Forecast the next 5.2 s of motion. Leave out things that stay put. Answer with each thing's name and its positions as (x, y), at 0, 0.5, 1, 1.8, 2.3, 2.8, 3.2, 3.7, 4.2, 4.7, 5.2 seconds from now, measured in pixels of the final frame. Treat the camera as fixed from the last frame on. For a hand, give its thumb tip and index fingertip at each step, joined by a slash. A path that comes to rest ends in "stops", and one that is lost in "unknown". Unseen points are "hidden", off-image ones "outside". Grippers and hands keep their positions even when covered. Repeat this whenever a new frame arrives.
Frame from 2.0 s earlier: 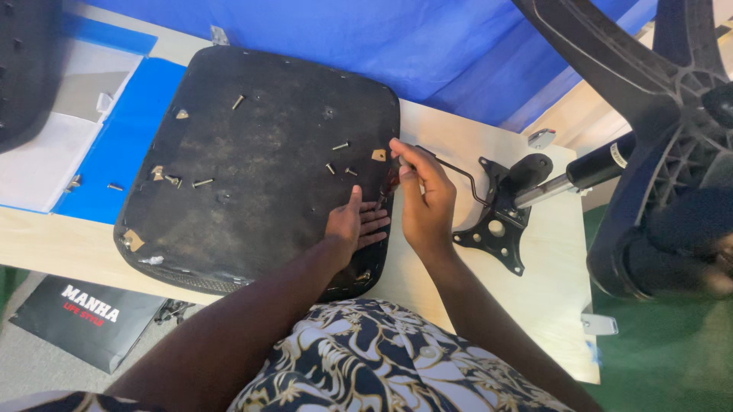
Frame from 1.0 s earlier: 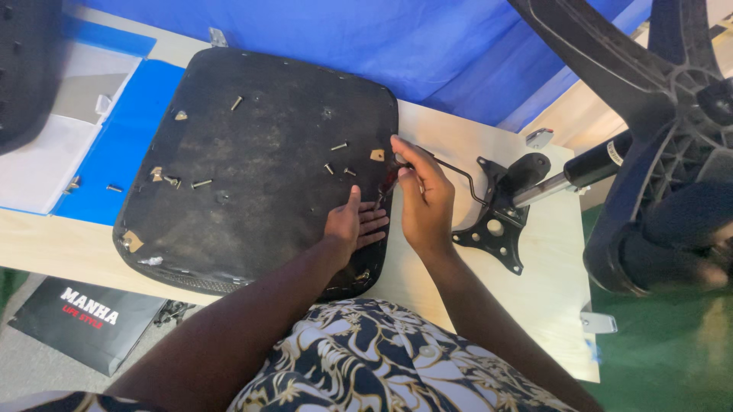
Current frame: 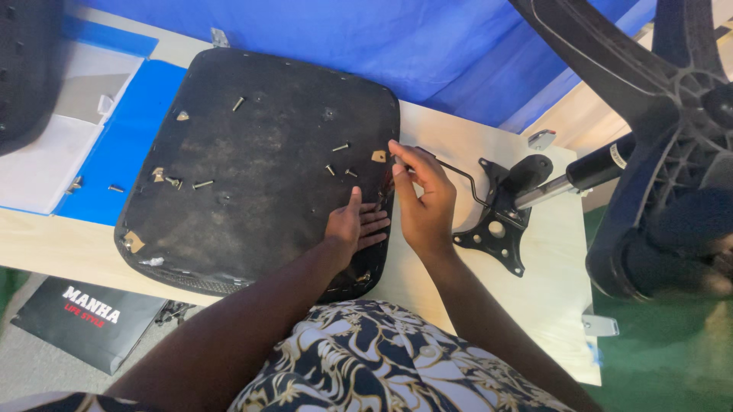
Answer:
red and black screwdriver: (389, 181) (390, 181) (395, 183) (401, 193) (399, 199) (399, 200) (414, 190) (412, 191) (422, 184) (430, 168) (434, 160)
short metal screw: (350, 173) (350, 173) (350, 173) (350, 173) (350, 173) (350, 173) (350, 173) (363, 157) (375, 142) stops
left hand: (356, 188)/(377, 207) (355, 189)/(377, 207) (355, 188)/(375, 206) (365, 193)/(375, 206) (373, 214)/(372, 208) (374, 215)/(371, 209) (374, 213)/(370, 210) (354, 168)/(346, 162) (376, 143)/(374, 131) stops
right hand: (396, 165)/(392, 142) (394, 170)/(392, 140) (394, 168)/(401, 149) (409, 203)/(421, 190) (412, 201)/(421, 189) (402, 208)/(423, 188) (417, 195)/(439, 206) (416, 201)/(426, 212) (426, 194)/(432, 199) (433, 180)/(438, 183) (438, 174)/(442, 173)

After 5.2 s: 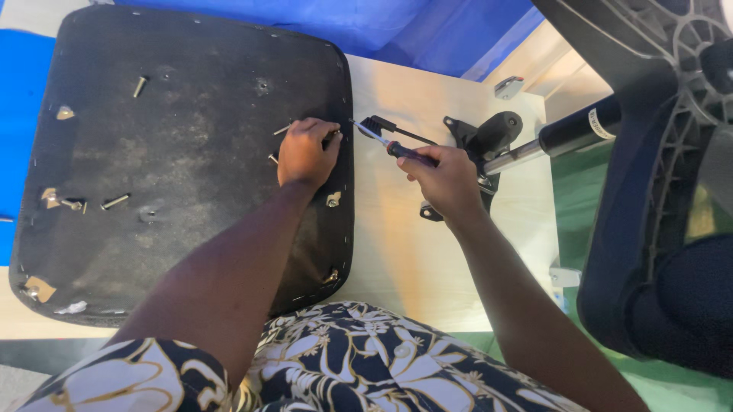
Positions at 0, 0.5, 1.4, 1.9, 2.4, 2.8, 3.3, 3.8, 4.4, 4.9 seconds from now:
red and black screwdriver: (396, 150) (397, 125) (377, 113) (373, 113) (360, 107) (355, 109) (354, 115) (350, 117) (353, 114) (357, 122)
short metal screw: (338, 133) (340, 139) (336, 136) (337, 135) (338, 139) (332, 139) (336, 143) (337, 142) (340, 146) (344, 157)
left hand: (337, 138)/(336, 128) (335, 139)/(336, 131) (336, 139)/(337, 132) (335, 141)/(336, 132) (334, 142)/(337, 133) (348, 176)/(325, 142) (351, 176)/(330, 142) (352, 178)/(331, 144) (355, 190)/(332, 151) (358, 198)/(336, 158)
right hand: (402, 163)/(406, 161) (399, 123)/(420, 105) (376, 107)/(391, 82) (370, 106)/(387, 84) (367, 88)/(363, 57) (369, 85)/(363, 54) (365, 101)/(361, 71) (355, 103)/(352, 77) (364, 93)/(357, 70) (365, 103)/(359, 75)

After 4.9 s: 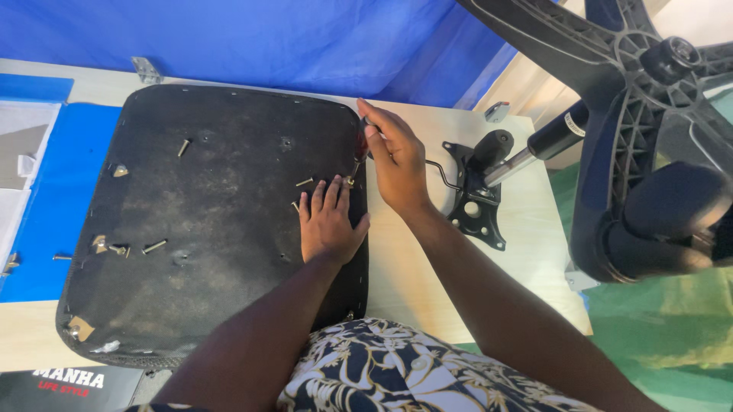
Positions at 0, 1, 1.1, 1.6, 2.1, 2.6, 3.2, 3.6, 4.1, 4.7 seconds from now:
right hand: (368, 130)/(361, 104) (355, 137)/(355, 115) (358, 133)/(355, 111) (359, 131)/(351, 108) (364, 129)/(353, 109) (360, 132)/(353, 112) (353, 141)/(351, 119) (359, 137)/(355, 117) (354, 143)/(349, 123) (366, 137)/(354, 111)

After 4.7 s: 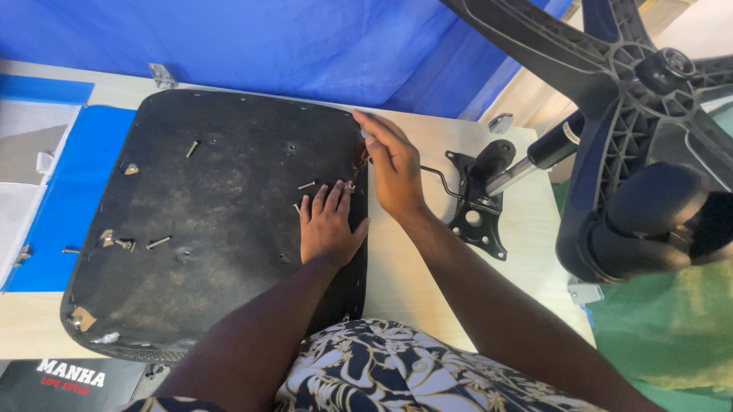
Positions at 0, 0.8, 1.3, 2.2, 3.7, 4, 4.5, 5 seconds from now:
right hand: (368, 137)/(357, 112) (362, 138)/(356, 113) (368, 135)/(359, 114) (353, 142)/(351, 120) (366, 138)/(359, 113) stops

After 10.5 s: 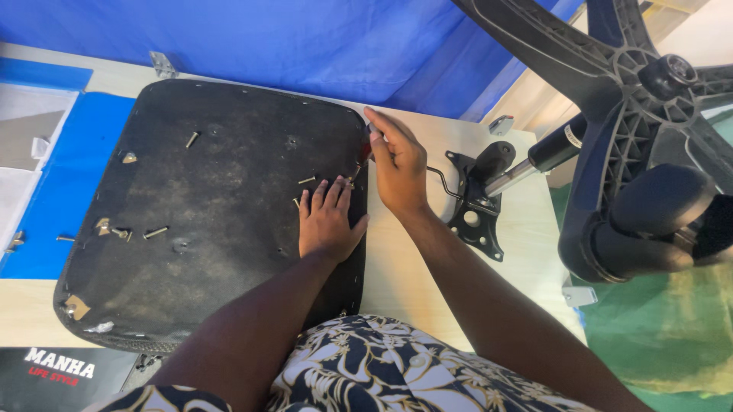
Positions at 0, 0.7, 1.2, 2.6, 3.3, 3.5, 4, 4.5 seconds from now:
red and black screwdriver: (365, 151) (360, 154) (365, 151) (366, 166) (373, 165) (371, 167) (382, 192) (350, 224)
left hand: (365, 218)/(345, 181) (365, 217)/(345, 180) (365, 216)/(345, 180) (364, 214)/(343, 178) (363, 213)/(342, 178) (363, 213)/(342, 176) (365, 216)/(344, 179) (308, 225)/(291, 199)
right hand: (371, 134)/(366, 109) (360, 133)/(359, 110) (368, 132)/(368, 103) (378, 165)/(383, 153) (376, 160)/(394, 169) (378, 159)/(390, 168) (375, 195)/(392, 214) (344, 246)/(352, 246)

